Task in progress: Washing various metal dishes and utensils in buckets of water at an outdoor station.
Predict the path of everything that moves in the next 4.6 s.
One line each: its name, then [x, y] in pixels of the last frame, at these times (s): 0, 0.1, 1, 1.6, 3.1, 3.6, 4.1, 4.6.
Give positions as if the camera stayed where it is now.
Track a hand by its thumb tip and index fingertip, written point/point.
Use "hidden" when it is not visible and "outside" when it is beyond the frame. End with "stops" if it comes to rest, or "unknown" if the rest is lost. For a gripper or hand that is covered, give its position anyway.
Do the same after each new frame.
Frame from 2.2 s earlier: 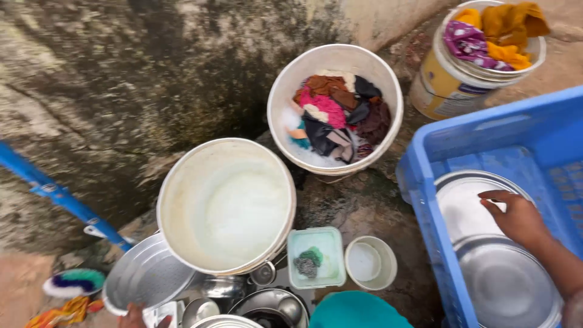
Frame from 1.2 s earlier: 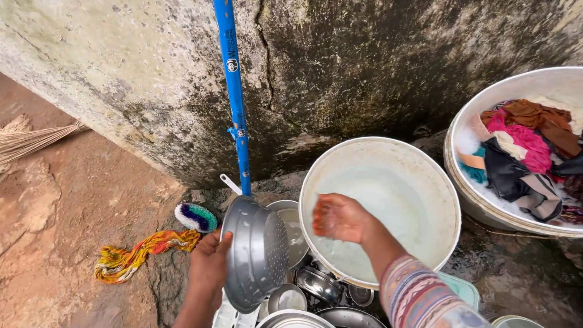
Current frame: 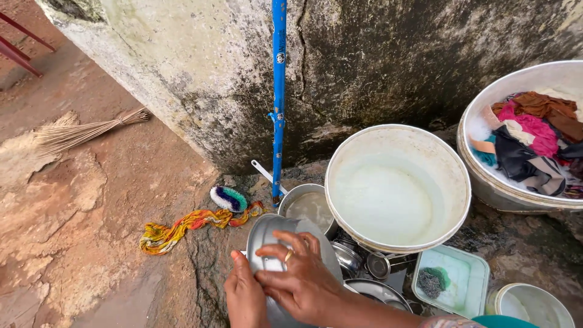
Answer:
perforated metal colander: [290, 269] [280, 262] [301, 255] [281, 260] [284, 262] [275, 265] [282, 254] [296, 252]
left hand: [238, 254]/[260, 263] [229, 251]/[253, 256] [252, 281]/[255, 270] [264, 263]/[264, 268] [259, 278]/[257, 274] [245, 275]/[250, 266] [225, 264]/[237, 253] [237, 296]/[241, 278]
right hand: [271, 300]/[263, 289] [279, 319]/[271, 314] [327, 180]/[318, 202] [281, 239]/[284, 239] [277, 254]/[276, 250] [272, 257]/[265, 228] [301, 203]/[309, 178] [347, 182]/[348, 196]

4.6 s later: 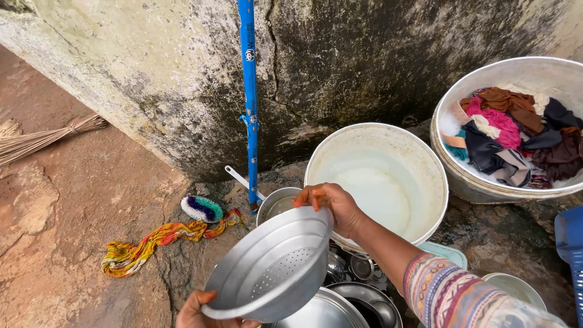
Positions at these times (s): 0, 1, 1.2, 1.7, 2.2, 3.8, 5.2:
perforated metal colander: [271, 264] [242, 264] [258, 261] [351, 170] [375, 193] hidden hidden
left hand: [210, 318]/[213, 297] [195, 288]/[198, 276] [205, 282]/[211, 271] [222, 280]/[227, 272] [214, 316]/[211, 309] unknown
right hand: [320, 187]/[321, 202] [248, 301]/[253, 255] [254, 315]/[247, 273] [360, 159]/[357, 151] [368, 233]/[361, 220] unknown

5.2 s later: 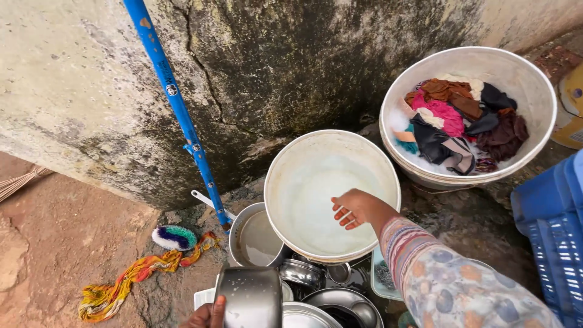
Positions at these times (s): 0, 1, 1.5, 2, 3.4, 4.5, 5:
deep steel pot: hidden [244, 281] [241, 255] [231, 255] [211, 290] [247, 299] [257, 322]
right hand: [338, 197]/[342, 206] [325, 193]/[326, 199] [262, 211]/[256, 225] [274, 218]/[270, 234] [216, 306]/[211, 303] [251, 317]/[255, 304] unknown

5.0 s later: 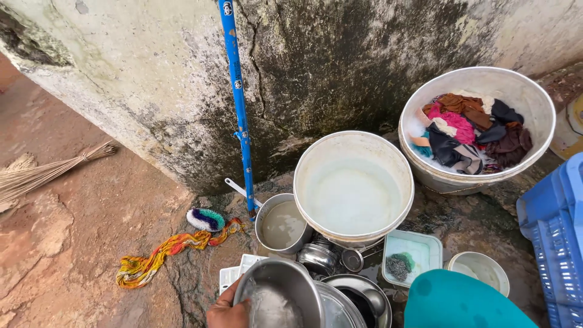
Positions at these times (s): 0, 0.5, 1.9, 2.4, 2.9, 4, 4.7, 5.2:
deep steel pot: [278, 296] [268, 315] [280, 315] [279, 306] [284, 318] [278, 311] [299, 302] [305, 297]
left hand: [245, 304]/[243, 280] outside/[231, 294] outside/[239, 302] [242, 325]/[238, 290] outside/[246, 296] outside/[230, 302] unknown

